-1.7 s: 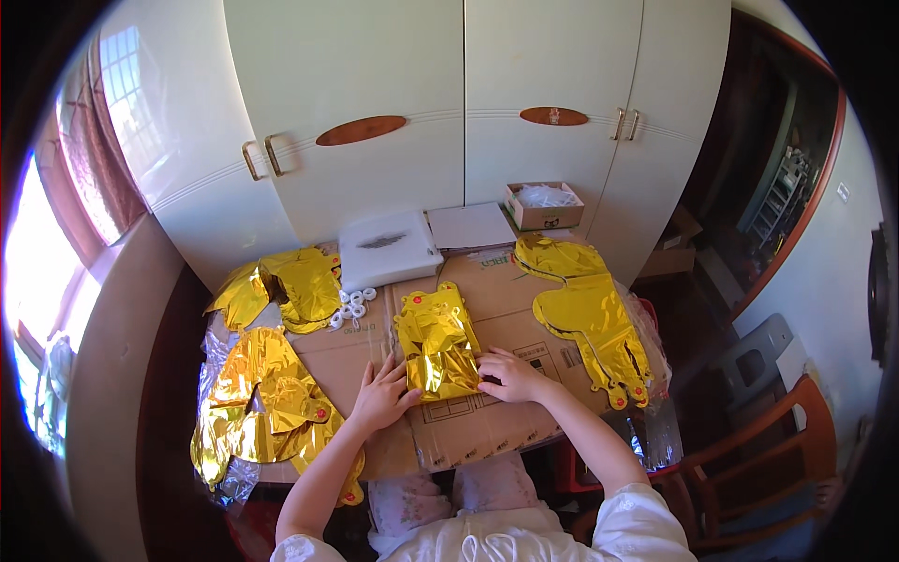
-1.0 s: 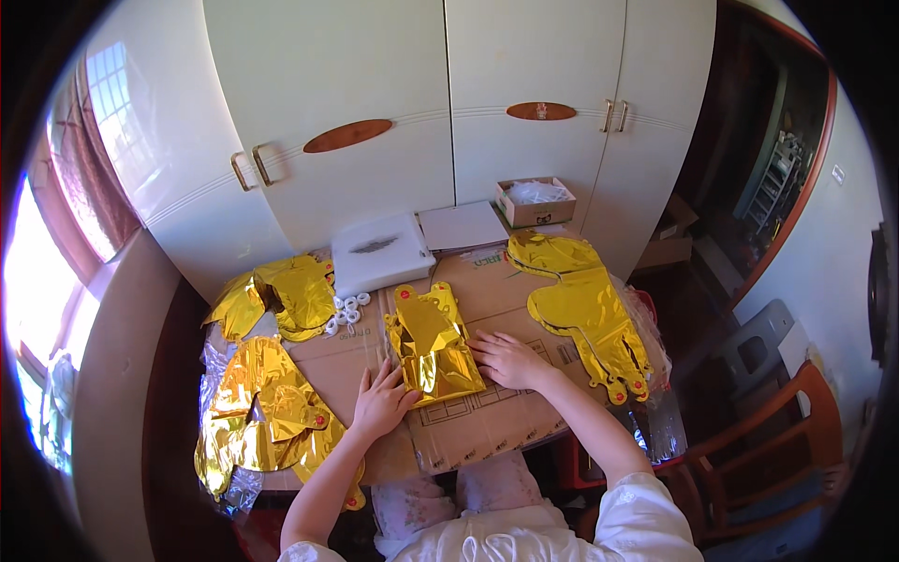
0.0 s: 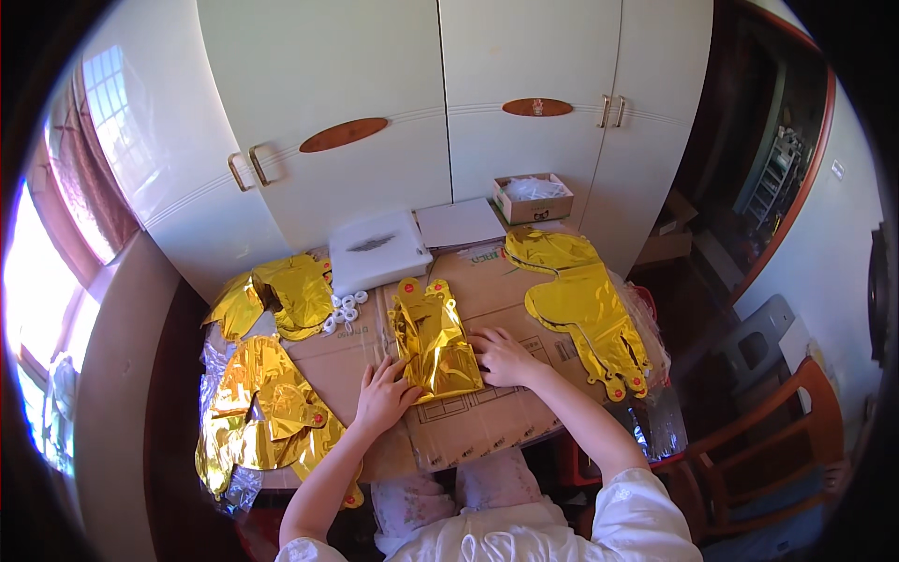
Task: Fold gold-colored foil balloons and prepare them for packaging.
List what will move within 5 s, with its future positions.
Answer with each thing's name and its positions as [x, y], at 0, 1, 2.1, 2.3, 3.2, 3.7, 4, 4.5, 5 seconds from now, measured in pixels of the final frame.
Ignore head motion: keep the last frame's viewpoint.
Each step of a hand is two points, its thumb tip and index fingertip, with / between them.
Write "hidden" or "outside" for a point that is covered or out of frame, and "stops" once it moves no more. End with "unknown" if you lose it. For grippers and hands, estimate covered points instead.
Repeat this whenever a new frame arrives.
gold foil balloon: [435, 341] [436, 342] [437, 341] [438, 342] [434, 345] [435, 345] [432, 350] [442, 384] [446, 401]
left hand: [420, 392]/[410, 386] [420, 389]/[416, 363] [445, 401]/[432, 365] [460, 418]/[450, 380] [408, 395]/[400, 382] [416, 402]/[410, 393] [418, 406]/[410, 391] [431, 446]/[426, 411] [432, 450]/[438, 433]
right hand: [477, 371]/[468, 355] [473, 380]/[474, 353] [476, 382]/[467, 372] [475, 383]/[468, 373] [471, 389]/[473, 349] [472, 386]/[476, 355] [476, 392]/[487, 387] [489, 421]/[486, 413] [489, 423]/[482, 415]

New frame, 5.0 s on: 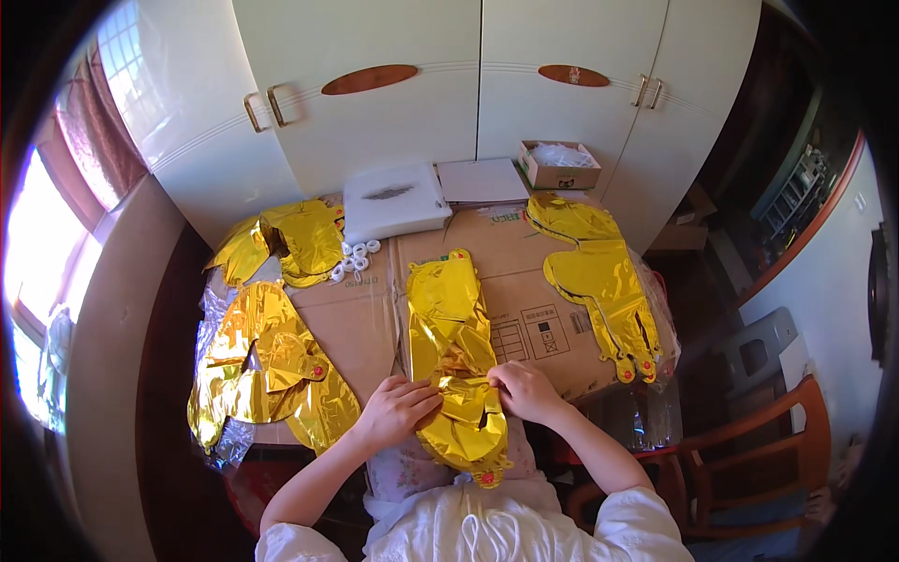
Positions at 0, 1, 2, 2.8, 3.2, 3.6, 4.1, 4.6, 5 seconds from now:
gold foil balloon: [454, 362] [447, 326] stops
left hand: [434, 413]/[442, 395] [423, 375]/[412, 351] [441, 391]/[434, 358] [484, 405]/[466, 354] [484, 406]/[469, 356] [484, 406]/[475, 359] [485, 406]/[478, 359] unknown
right hand: [495, 390]/[489, 380] [483, 369]/[491, 341] [486, 372]/[479, 364] [506, 353]/[500, 334] [493, 356]/[483, 339] [489, 359]/[481, 344] [495, 354]/[485, 328] [496, 358]/[489, 344] [512, 381]/[498, 376]

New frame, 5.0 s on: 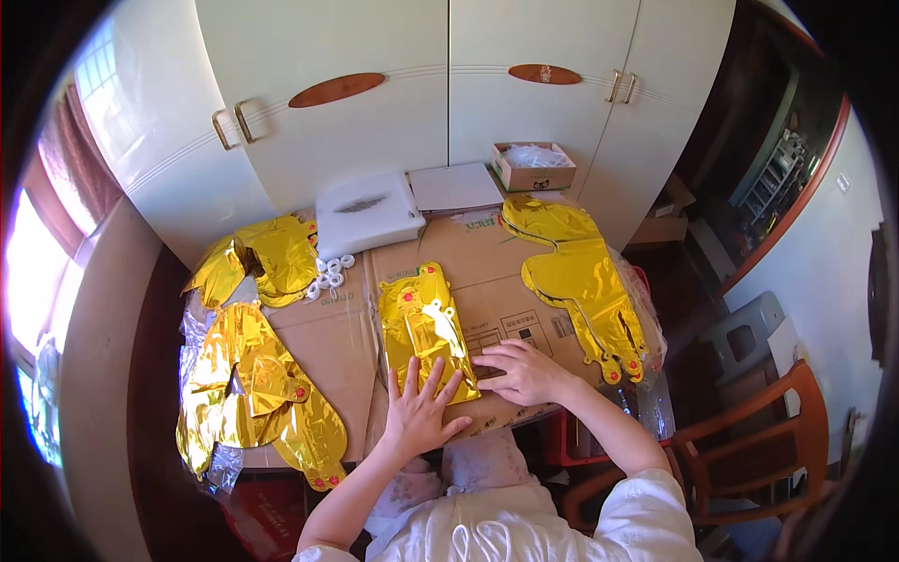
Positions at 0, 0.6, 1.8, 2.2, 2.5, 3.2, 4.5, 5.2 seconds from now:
right hand: [496, 390]/[481, 386] [491, 383]/[480, 376] [462, 370]/[469, 355] [467, 370]/[475, 354] [468, 383]/[478, 363] [480, 388]/[480, 373] [477, 379]/[459, 375] [432, 366]/[417, 336]

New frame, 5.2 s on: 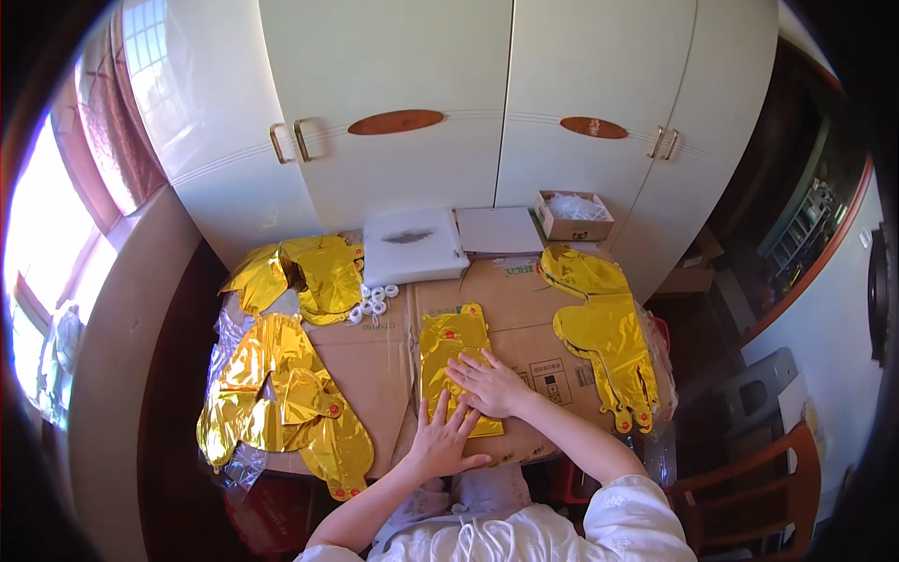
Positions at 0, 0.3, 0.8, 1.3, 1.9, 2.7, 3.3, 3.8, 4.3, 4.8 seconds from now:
left hand: [488, 457]/[478, 408] [489, 460]/[481, 412] [492, 464]/[484, 411] [491, 465]/[484, 412] [490, 465]/[482, 413] [490, 462]/[479, 406] [484, 459]/[471, 401] [442, 436]/[451, 407] [422, 419]/[440, 408] [422, 417]/[435, 401]
right hand: [460, 398]/[449, 369] [438, 405]/[425, 377] [435, 369]/[421, 340] [441, 325]/[434, 299] [453, 393]/[454, 354] [476, 350]/[468, 341] [493, 431]/[485, 417] [494, 419]/[494, 416] [492, 428]/[482, 407] [499, 415]/[473, 409]

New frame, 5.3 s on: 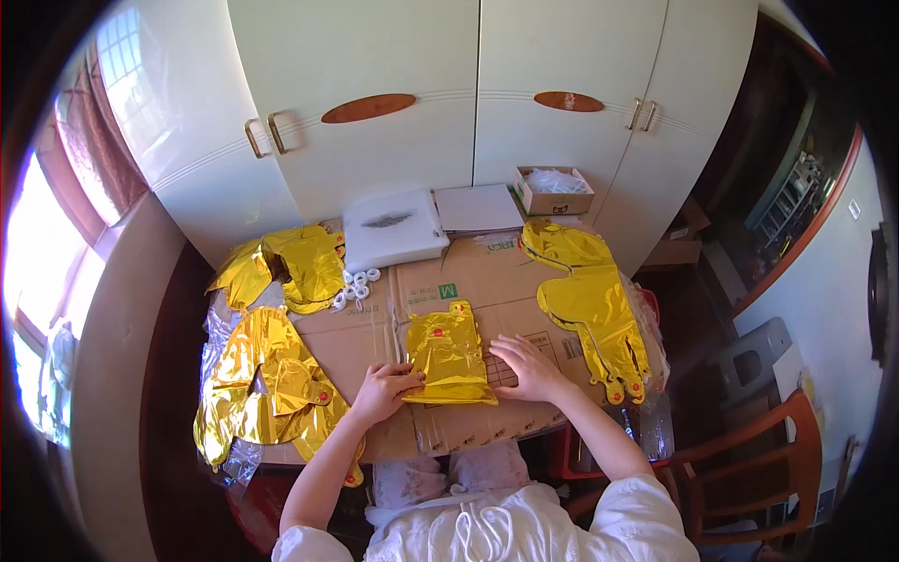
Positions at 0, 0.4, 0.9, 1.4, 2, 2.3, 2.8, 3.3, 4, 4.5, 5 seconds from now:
left hand: [414, 390]/[422, 382] [414, 390]/[423, 382] [413, 389]/[423, 381] [414, 388]/[423, 379] [415, 369]/[404, 379] [414, 365]/[404, 375] [414, 351]/[408, 362] [412, 346]/[405, 348] [415, 351]/[414, 330] [417, 355]/[413, 328] [421, 360]/[413, 329]
right hand: [494, 391]/[488, 351] [492, 389]/[482, 357] [499, 386]/[485, 358] [496, 393]/[480, 372] [480, 379]/[480, 366] [476, 370]/[484, 368] [474, 360]/[483, 363] [475, 355]/[485, 362] [475, 350]/[484, 361] [464, 348]/[481, 322] [440, 359]/[460, 314]

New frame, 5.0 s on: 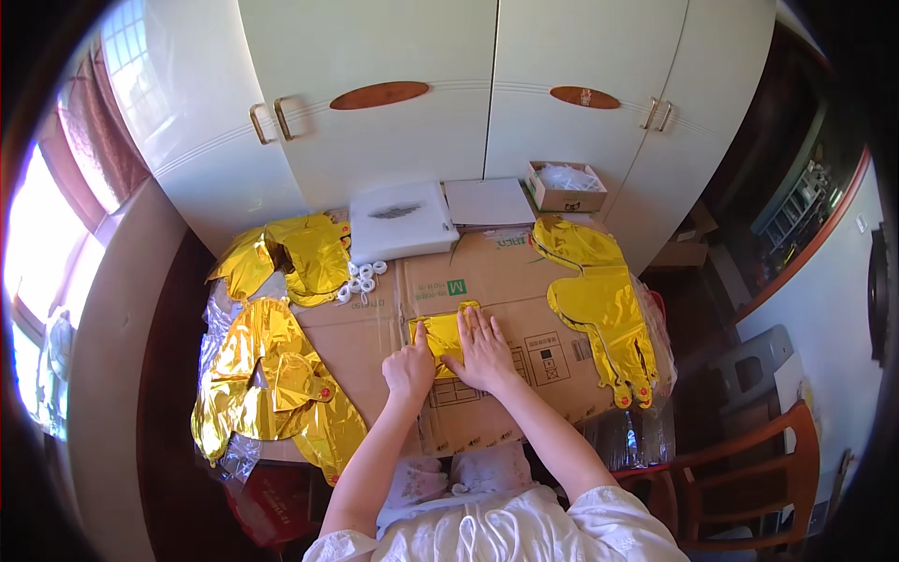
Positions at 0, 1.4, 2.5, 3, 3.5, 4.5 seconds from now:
gold foil balloon: [447, 343] [452, 338] [453, 342] [458, 356] [456, 371] [459, 372]
left hand: [426, 356]/[418, 324] [451, 356]/[427, 315] [452, 353]/[435, 309] [449, 392]/[441, 365] [456, 392]/[437, 353] [425, 366]/[419, 330]
right hand: [445, 356]/[467, 310] [448, 369]/[476, 313] [455, 376]/[480, 316] [453, 394]/[492, 341] [478, 422]/[490, 401] [473, 413]/[497, 352]

